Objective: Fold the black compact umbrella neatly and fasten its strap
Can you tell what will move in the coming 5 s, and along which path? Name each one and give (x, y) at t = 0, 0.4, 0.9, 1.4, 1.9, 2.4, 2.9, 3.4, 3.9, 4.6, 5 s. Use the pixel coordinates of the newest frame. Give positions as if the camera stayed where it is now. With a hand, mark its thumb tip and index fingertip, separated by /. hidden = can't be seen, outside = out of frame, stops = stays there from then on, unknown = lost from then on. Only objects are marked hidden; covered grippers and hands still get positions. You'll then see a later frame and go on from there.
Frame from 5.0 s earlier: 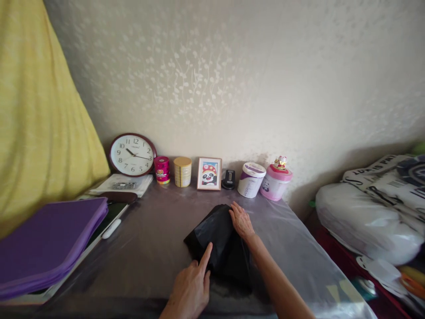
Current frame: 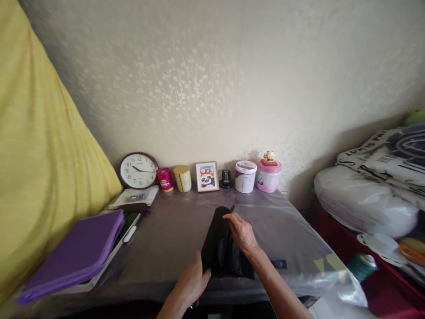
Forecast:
left hand: (209, 268)/(203, 252) (208, 269)/(203, 253) (206, 271)/(198, 241) (206, 276)/(207, 247) (206, 275)/(206, 247) (207, 277)/(204, 248) (207, 276)/(203, 249) stops
right hand: (230, 221)/(223, 218) (207, 219)/(204, 218) (206, 223)/(205, 225) (205, 225)/(205, 227) (213, 228)/(209, 227) (211, 228)/(207, 225) (232, 211)/(230, 208) (252, 234)/(249, 235) unknown

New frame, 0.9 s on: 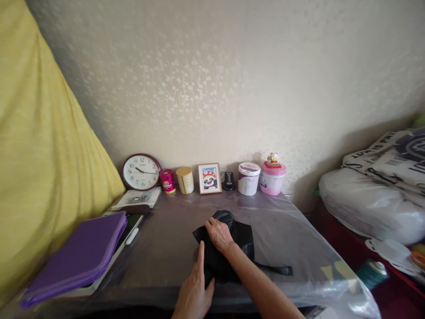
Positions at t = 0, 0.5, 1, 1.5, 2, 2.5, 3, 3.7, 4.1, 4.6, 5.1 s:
left hand: (209, 277)/(201, 245) (209, 282)/(210, 251) (209, 281)/(208, 251) (209, 283)/(207, 253) (210, 281)/(206, 253) (210, 279)/(205, 254) (211, 279)/(205, 254) (210, 278)/(204, 254) (209, 278)/(204, 255) (210, 282)/(213, 250) (208, 279)/(210, 250)
right hand: (208, 226)/(207, 228) (208, 228)/(208, 230) (216, 231)/(211, 231) (214, 232)/(210, 228) (235, 214)/(233, 210) (256, 238)/(253, 239) unknown

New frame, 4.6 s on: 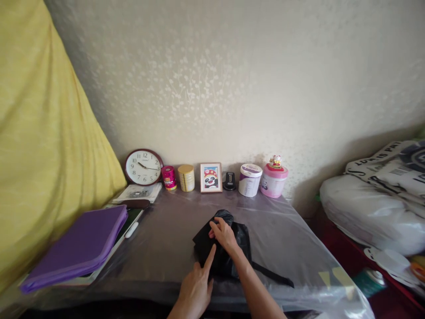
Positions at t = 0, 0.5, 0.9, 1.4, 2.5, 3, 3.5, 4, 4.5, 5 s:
left hand: (207, 280)/(212, 249) (206, 276)/(209, 248) (205, 277)/(205, 249) (207, 276)/(204, 249) (208, 274)/(202, 249) (207, 273)/(201, 249) (207, 274)/(202, 250) (207, 274)/(198, 246) (207, 276)/(207, 248) (207, 274)/(204, 247)
right hand: (212, 223)/(212, 219) (219, 233)/(214, 227) (223, 215)/(220, 210) (218, 218)/(215, 216) (244, 233)/(243, 233) (238, 227)/(237, 232) (220, 215)/(222, 212) (211, 220)/(213, 215) (214, 234)/(208, 232) (226, 212)/(224, 207)

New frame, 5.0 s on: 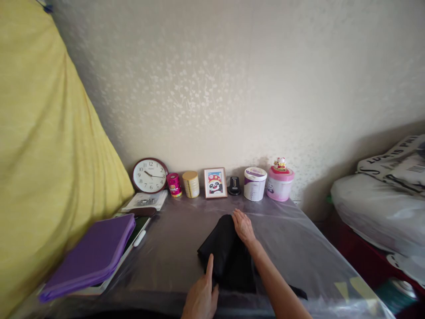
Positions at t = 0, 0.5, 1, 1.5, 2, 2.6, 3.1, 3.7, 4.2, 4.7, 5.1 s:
left hand: (214, 284)/(210, 255) (214, 283)/(209, 256) (214, 282)/(208, 256) (212, 275)/(206, 256) (212, 275)/(205, 255) (213, 278)/(206, 256) (212, 279)/(205, 259) (210, 280)/(203, 251) (212, 282)/(209, 253) (211, 279)/(206, 256) (211, 278)/(205, 257)
right hand: (232, 218)/(229, 213) (231, 221)/(228, 216) (256, 242)/(253, 240) (252, 237)/(249, 240) (247, 230)/(245, 239) (242, 226)/(243, 236) unknown

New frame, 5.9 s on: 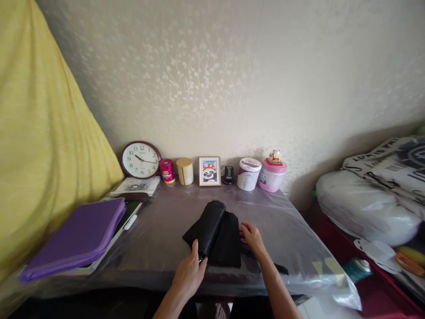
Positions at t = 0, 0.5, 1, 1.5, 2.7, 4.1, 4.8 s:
right hand: (242, 226)/(240, 225) (236, 223)/(238, 233) (226, 211)/(224, 216) (211, 211)/(213, 208) (204, 240)/(198, 239) (235, 211)/(232, 208) (238, 224)/(236, 230)

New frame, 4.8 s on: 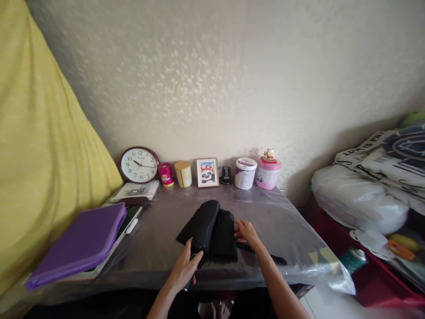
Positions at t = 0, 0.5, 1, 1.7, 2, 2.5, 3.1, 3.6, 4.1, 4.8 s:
left hand: (202, 249)/(196, 238) (201, 249)/(196, 237) (201, 249)/(196, 237) (201, 249)/(195, 238) (201, 249)/(196, 237) (202, 252)/(194, 238) (203, 253)/(188, 233) (202, 255)/(195, 236) stops
right hand: (236, 221)/(235, 227) (231, 219)/(230, 224) (232, 211)/(230, 216) (235, 217)/(234, 223) (228, 208)/(226, 214) (209, 205)/(210, 204) (198, 218)/(200, 214) (200, 230)/(193, 230) (208, 208)/(204, 205) (231, 216)/(229, 221)

